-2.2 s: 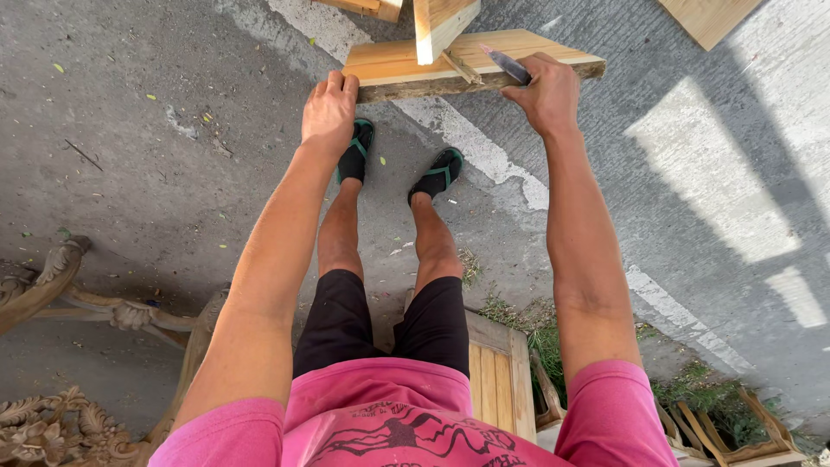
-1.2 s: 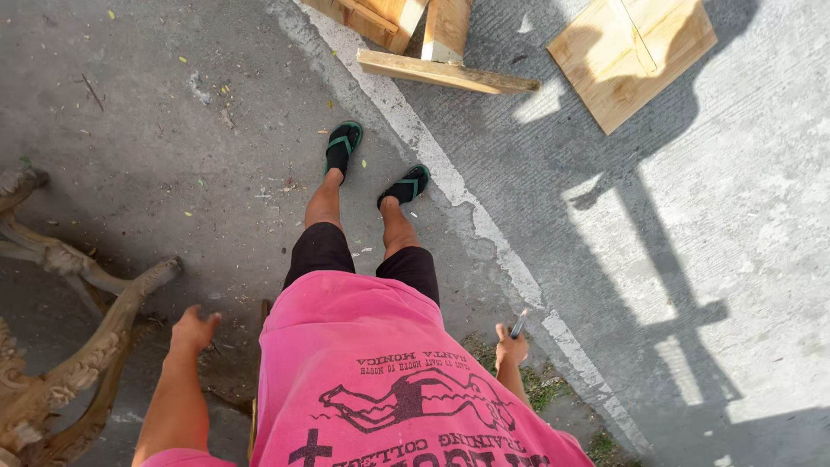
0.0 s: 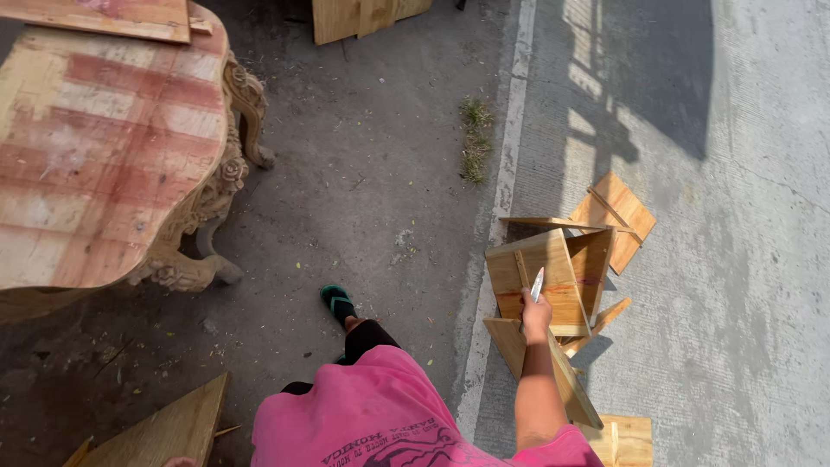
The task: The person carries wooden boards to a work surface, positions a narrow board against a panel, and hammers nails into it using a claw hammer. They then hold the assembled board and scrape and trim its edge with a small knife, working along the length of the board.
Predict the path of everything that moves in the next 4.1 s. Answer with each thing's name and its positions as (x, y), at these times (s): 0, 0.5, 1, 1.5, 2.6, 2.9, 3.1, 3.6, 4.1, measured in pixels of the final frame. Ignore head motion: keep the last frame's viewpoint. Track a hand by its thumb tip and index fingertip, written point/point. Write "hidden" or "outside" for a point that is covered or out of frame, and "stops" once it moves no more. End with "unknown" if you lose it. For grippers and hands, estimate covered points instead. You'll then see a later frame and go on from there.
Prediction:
small knife: (537, 285) (304, 143) (136, 178) outside outside outside outside (30, 11) (115, 53)
left hand: (208, 434)/(212, 437) outside (91, 465)/(79, 459) outside outside outside outside outside outside
right hand: (522, 277)/(521, 290) (299, 146)/(301, 149) (137, 182)/(138, 183) outside outside outside outside (29, 15)/(43, 9) (98, 60)/(109, 60)

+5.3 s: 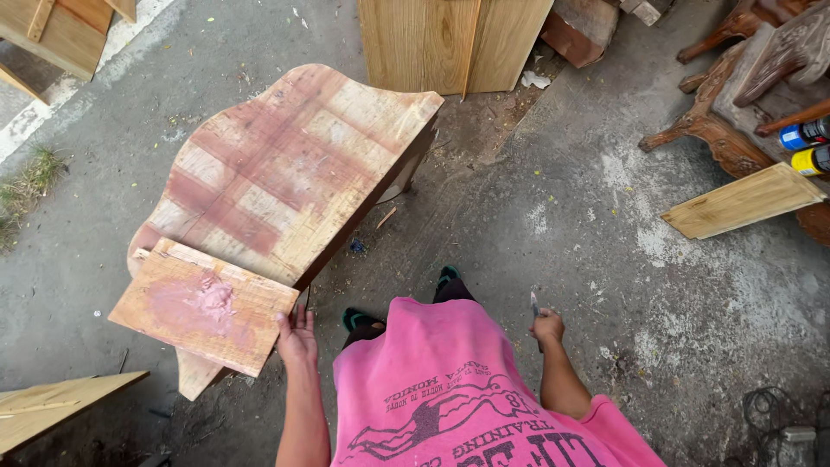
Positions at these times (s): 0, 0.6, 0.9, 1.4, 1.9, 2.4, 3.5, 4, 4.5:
small knife: (534, 306) (624, 281) (622, 243) (748, 241) (703, 146) (623, 227) (616, 348) (575, 380) (565, 423)
wooden board with brown stain: (743, 201) (743, 201) (743, 201) (743, 201) (743, 201) (743, 201) (760, 240) (768, 212) (715, 157)
wooden board with white edge: hidden hidden hidden hidden hidden hidden (732, 244) (773, 256) (719, 212)
left hand: (274, 310)/(281, 300) (390, 300)/(381, 296) (438, 263)/(433, 263) (716, 232)/(710, 238) (705, 154)/(697, 164) (631, 236)/(620, 242) (635, 354)/(628, 370) (591, 380)/(585, 388) (576, 416)/(580, 424)
right hand: (538, 310)/(537, 301) (616, 283)/(619, 278) (617, 257)/(617, 249) (741, 254)/(765, 251) (766, 225)/(779, 220) (746, 216)/(761, 201) (790, 277)/(781, 256) outside (789, 153)/(781, 143)

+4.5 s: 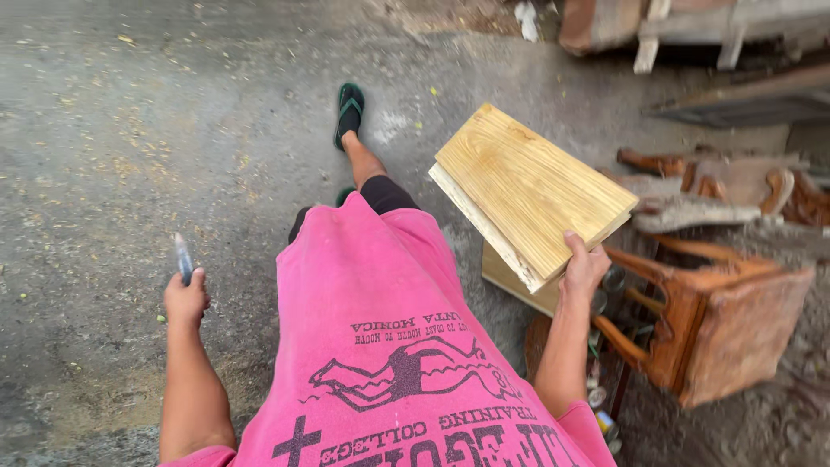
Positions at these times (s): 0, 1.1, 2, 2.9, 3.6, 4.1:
small knife: (184, 259) (22, 88) outside outside outside outside
wooden board with brown stain: (534, 189) outside outside outside outside outside
wooden board with white edge: (485, 228) hidden outside outside outside outside
left hand: (201, 264)/(201, 274) (49, 88)/(61, 100) outside/(6, 69) outside outside outside

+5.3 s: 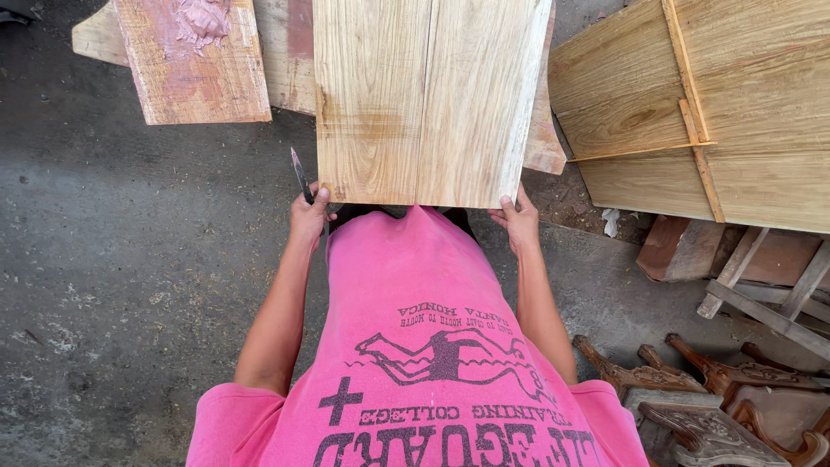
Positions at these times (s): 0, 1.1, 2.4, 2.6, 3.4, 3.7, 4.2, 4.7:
small knife: (302, 179) (307, 157) (309, 154) (309, 154) (454, 153) (513, 170) (501, 170) (502, 170)
wooden board with brown stain: (371, 88) (369, 85) (370, 78) (370, 77) (366, 48) stops
wooden board with white edge: (480, 91) (479, 90) (481, 82) (482, 81) (476, 66) stops
board with pink putty: (195, 36) (195, 36) (195, 36) (195, 36) (195, 36) (195, 36) (196, 15) outside
left hand: (325, 189)/(327, 184) (337, 172)/(324, 153) (336, 170)/(318, 148) (339, 169)/(323, 148) (451, 173)/(449, 166) (395, 188)/(375, 136) (167, 106)/(182, 103) (46, 17)/(87, 38)
right hand: (504, 197)/(514, 179) (489, 188)/(519, 160) (489, 183)/(519, 156) (489, 184)/(518, 156) (453, 154)/(449, 146) (524, 155)/(520, 148) (506, 162)/(505, 149) (506, 162)/(506, 149)

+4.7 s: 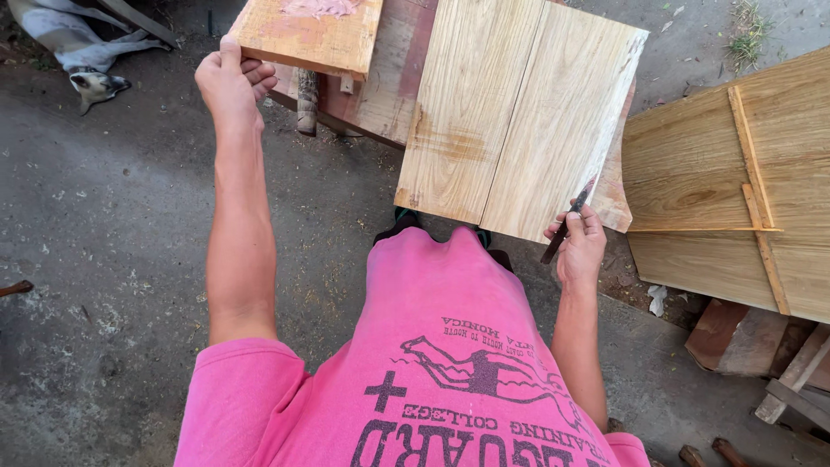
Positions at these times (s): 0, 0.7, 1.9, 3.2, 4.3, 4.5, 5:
small knife: (568, 221) (506, 185) (393, 109) (365, 120) stops
board with pink putty: (311, 19) (345, 63) stops
claw hammer: (307, 99) (307, 99) (194, 116) (439, 146) (619, 176) (576, 148) (583, 92)
left hand: (223, 39)/(246, 58) (295, 134)/(318, 142) (229, 193)/(256, 188) (435, 224)/(435, 214) (431, 234)/(423, 199) (418, 231)/(407, 198) (431, 240)/(433, 210)
right hand: (573, 214)/(573, 203) (508, 189)/(508, 173) (398, 123)/(402, 106) (426, 188)/(435, 166) (583, 206)/(596, 188) (553, 182)/(570, 161) (557, 124)/(575, 108)

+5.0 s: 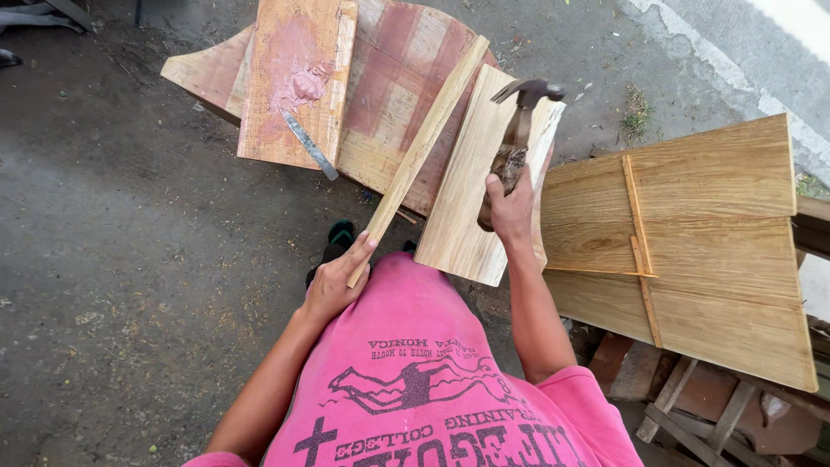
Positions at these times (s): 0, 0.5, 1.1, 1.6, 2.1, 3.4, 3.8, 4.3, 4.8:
wooden board with brown stain: (420, 156) (413, 154) (417, 149) (414, 149) (418, 147) (415, 136) (419, 137) stops
claw hammer: (512, 149) (508, 89) (524, 91) (526, 85) (501, 113) (470, 191) (447, 194) (440, 215) (427, 232)
left hand: (367, 268)/(371, 239) (371, 270)/(375, 241) (363, 259)/(369, 226) (358, 256)/(367, 222) (360, 253)/(370, 218) (362, 243)/(376, 208) (369, 241)/(369, 199) stops
right hand: (489, 173)/(505, 161) (488, 109)/(511, 109) (496, 112)/(517, 111) (503, 107)/(522, 106) (483, 139)/(503, 134) (446, 209)/(463, 197) (436, 220)/(455, 213) (431, 237)/(446, 220) (422, 249)/(434, 234)

